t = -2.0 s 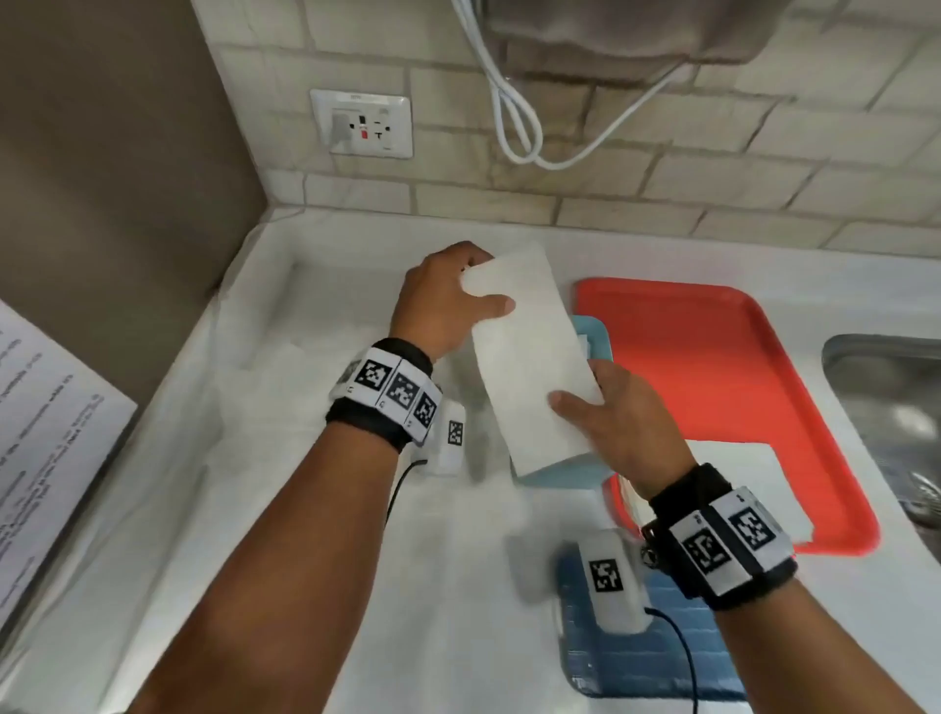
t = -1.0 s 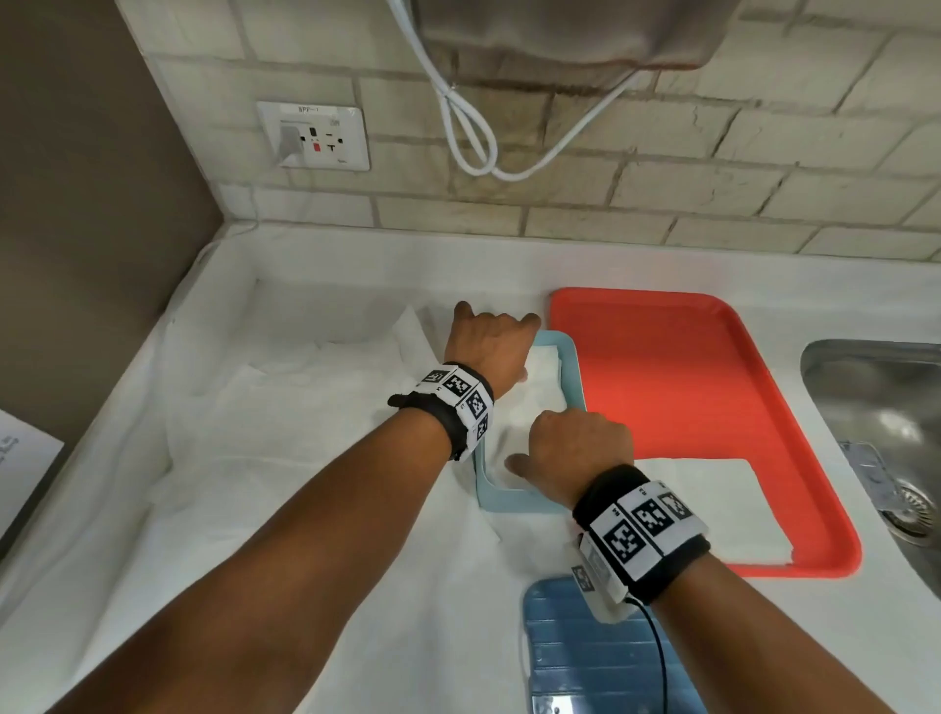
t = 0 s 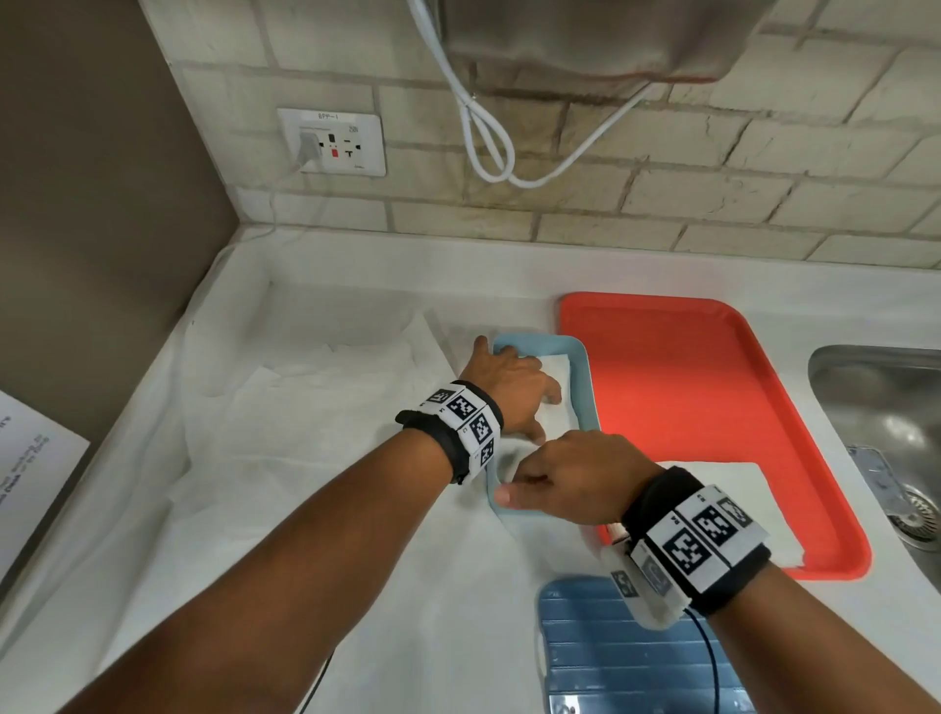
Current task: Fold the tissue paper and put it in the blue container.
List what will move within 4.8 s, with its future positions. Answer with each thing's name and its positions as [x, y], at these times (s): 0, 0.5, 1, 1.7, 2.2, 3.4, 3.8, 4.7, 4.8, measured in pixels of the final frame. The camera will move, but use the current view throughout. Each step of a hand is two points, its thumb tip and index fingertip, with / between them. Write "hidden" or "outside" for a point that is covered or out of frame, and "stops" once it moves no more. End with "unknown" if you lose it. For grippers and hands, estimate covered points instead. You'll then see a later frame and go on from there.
white tissue paper stack: [553, 412] [549, 416] [494, 428] stops
white tissue paper stack: hidden hidden [375, 425] [331, 428] [284, 429] [222, 449] [220, 439] [253, 403] [238, 395]
white tissue sheet: hidden hidden hidden hidden hidden [355, 435] [361, 418] [359, 405] [360, 406]
left hand: [549, 435]/[556, 395] [551, 436]/[558, 395] [302, 417]/[305, 419] [257, 479]/[259, 486] [219, 399]/[283, 407] [229, 423]/[220, 398] [229, 408]/[148, 342] [241, 358]/[244, 345] [224, 354]/[225, 338]
right hand: [495, 492]/[551, 505] [515, 514]/[517, 498] [408, 433]/[412, 425] [328, 439]/[368, 401] [271, 416]/[294, 385] [370, 414]/[384, 418] [378, 405]/[371, 391] [342, 387]/[349, 365] [359, 382]/[364, 363]

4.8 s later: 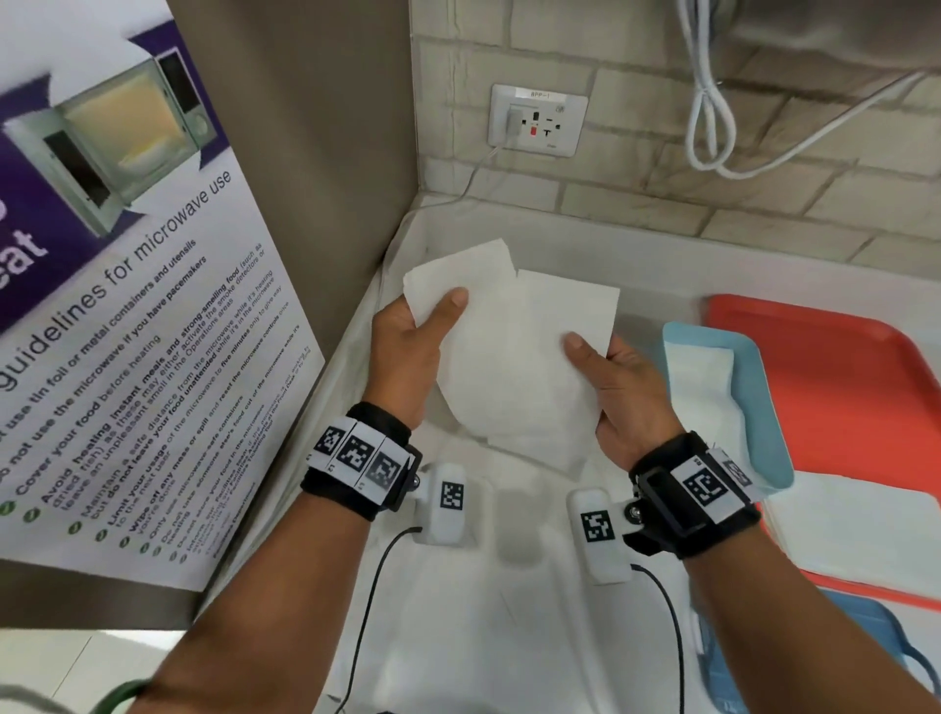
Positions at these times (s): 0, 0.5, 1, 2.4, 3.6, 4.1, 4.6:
white tissue paper stack: [473, 336] [468, 327] [504, 359] [490, 347] [506, 356] [431, 348] [419, 350]
left hand: [459, 298]/[463, 284] [465, 298]/[459, 275] [469, 273]/[495, 296] [486, 296]/[490, 281] [504, 313]/[508, 292] [424, 321]/[421, 302] [407, 316]/[394, 300]
right hand: [566, 342]/[560, 327] [586, 328]/[572, 313] [527, 332]/[521, 329] [538, 294]/[527, 290] [542, 293]/[529, 285] [494, 415]/[520, 397] [487, 412]/[514, 403]

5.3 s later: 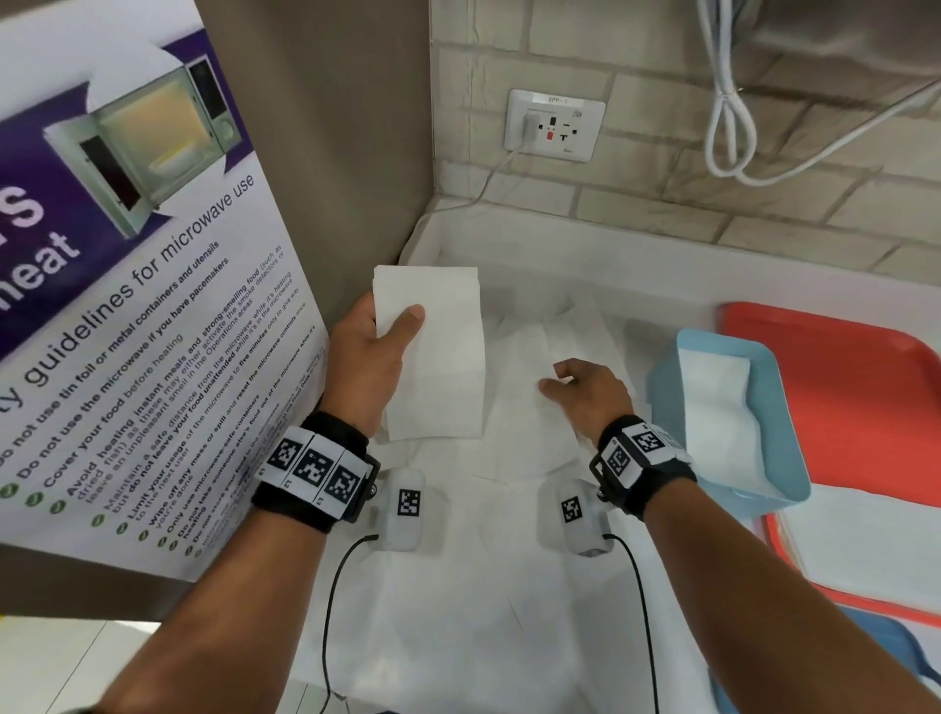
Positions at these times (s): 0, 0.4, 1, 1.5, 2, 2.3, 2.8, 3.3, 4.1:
white tissue paper stack: [434, 350] [427, 350] [487, 367] [488, 371] [475, 355] [439, 328] [423, 337] [435, 345] [487, 351]
white tissue sheet: [529, 395] [548, 317] [495, 370] hidden hidden hidden hidden hidden hidden
white tissue sheet: hidden hidden hidden hidden hidden [522, 398] [518, 394] [530, 345] hidden
left hand: [415, 309]/[414, 293] [401, 304]/[405, 293] [451, 303]/[464, 302] [454, 284]/[469, 289] [456, 300]/[447, 286] [424, 291]/[420, 282] [400, 287]/[398, 280] [409, 291]/[422, 284] [432, 270]/[465, 283]
right hand: [541, 379]/[549, 373] [582, 310]/[572, 313] [522, 330]/[533, 359] [521, 332]/[530, 362] [530, 332]/[530, 345] [550, 371]/[552, 369] [522, 397]/[544, 389] [554, 309]/[554, 302] [504, 321]/[523, 335]

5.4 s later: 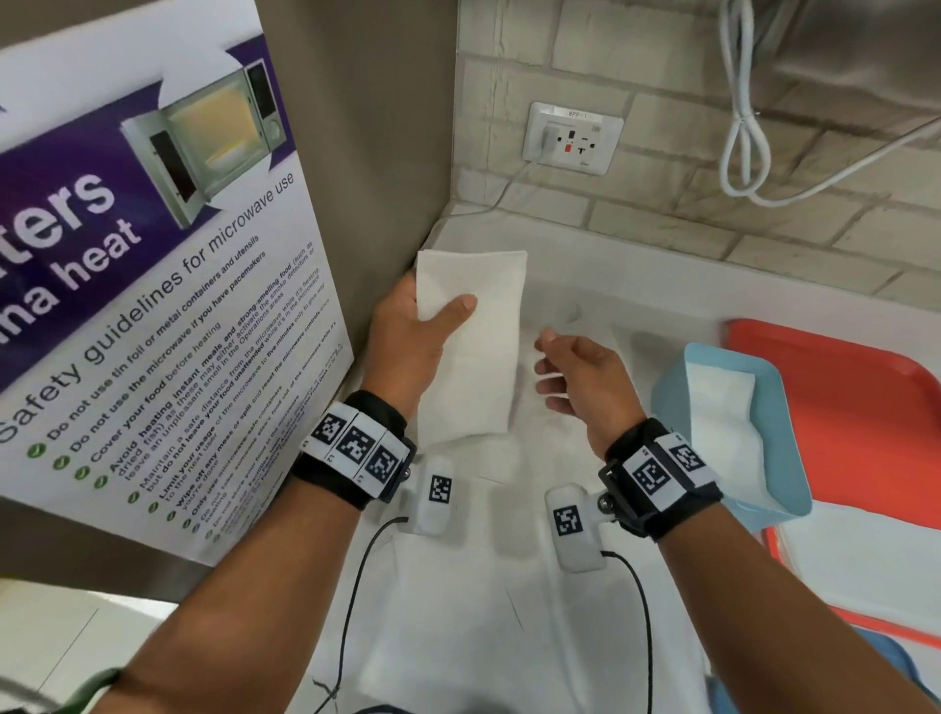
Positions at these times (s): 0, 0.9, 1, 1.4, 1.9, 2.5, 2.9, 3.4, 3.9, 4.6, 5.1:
white tissue paper stack: [470, 343] [440, 343] [439, 343] [440, 347] [444, 297] [492, 382] [491, 380] [489, 375] [493, 379] [453, 338] [447, 349]
white tissue sheet: hidden [531, 359] [533, 357] [544, 381] [504, 376] hidden hidden hidden hidden hidden hidden
left hand: [466, 300]/[455, 281] [433, 305]/[425, 286] [435, 304]/[427, 286] [431, 297]/[428, 290] [470, 302]/[486, 296] [461, 270]/[480, 288] [489, 309]/[479, 295] [469, 304]/[479, 294] [483, 309]/[463, 298] [462, 330]/[447, 299] [452, 328]/[440, 297]
right hand: [542, 335]/[535, 352] [489, 393]/[514, 394] [494, 386]/[513, 395] [560, 360]/[556, 349] [507, 340]/[530, 322] [485, 341]/[515, 324] [486, 342]/[539, 281] [524, 323]/[518, 317] [519, 320]/[521, 312] [541, 411]/[575, 393] [554, 378]/[582, 370]

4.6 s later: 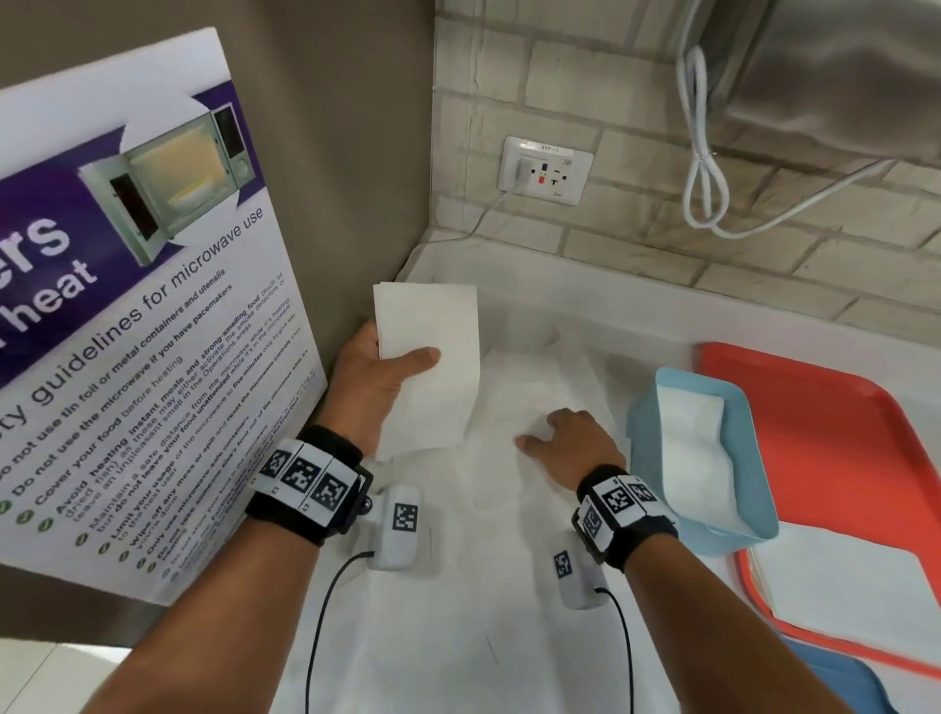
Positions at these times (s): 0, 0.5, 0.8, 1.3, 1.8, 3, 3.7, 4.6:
white tissue paper stack: [428, 365] [422, 375] [416, 377] [427, 359] [469, 388] [487, 384] [491, 416] [546, 408]
white tissue sheet: [518, 412] [510, 418] [515, 416] [555, 331] [472, 391] hidden hidden hidden
left hand: [436, 357]/[421, 326] [427, 355]/[415, 324] [421, 357]/[411, 326] [423, 337]/[422, 316] [451, 333]/[465, 324] [447, 347]/[441, 324] [463, 406]/[457, 396] [502, 379]/[513, 354]
right hand: [518, 436]/[552, 417] [530, 402]/[558, 394] [551, 395]/[561, 398] [594, 292]/[595, 306] [505, 333]/[513, 357] [531, 425]/[539, 410] [546, 444]/[558, 438] [593, 446]/[606, 431]

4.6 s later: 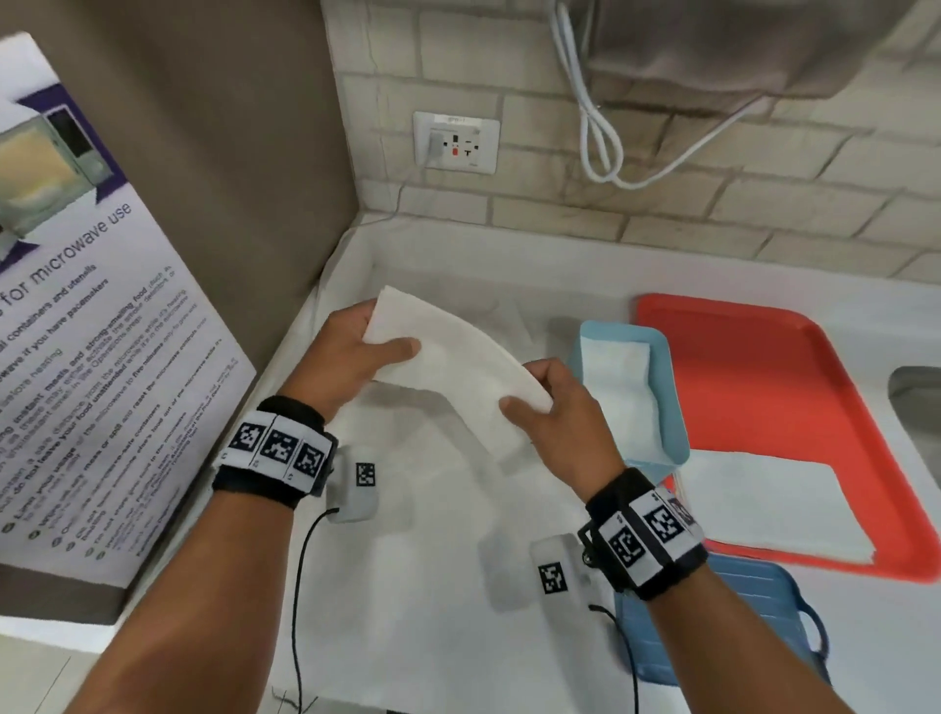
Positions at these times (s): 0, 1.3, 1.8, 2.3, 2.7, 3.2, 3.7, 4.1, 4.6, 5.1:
white tissue paper stack: [456, 368] [622, 394] [634, 396] [629, 393] [606, 385] stops
white tissue sheet: hidden hidden hidden hidden hidden [429, 396] [424, 386] [418, 397] [405, 397] [366, 356]
left hand: [414, 346]/[421, 321] [596, 352]/[606, 316] [629, 391]/[629, 360] [623, 409]/[630, 375] [524, 354]/[523, 356] [365, 381]/[369, 384] [380, 363]/[381, 385] [386, 341]/[402, 366] [394, 366]/[402, 351] [362, 345]/[358, 308]
right hand: [506, 398]/[516, 383] [644, 431]/[644, 431] [577, 444]/[598, 451] [583, 462]/[588, 453] [564, 382]/[573, 400] [423, 410]/[467, 384] [447, 353]/[457, 364] [435, 356]/[441, 348] [445, 366]/[447, 398] [442, 347]/[459, 387]

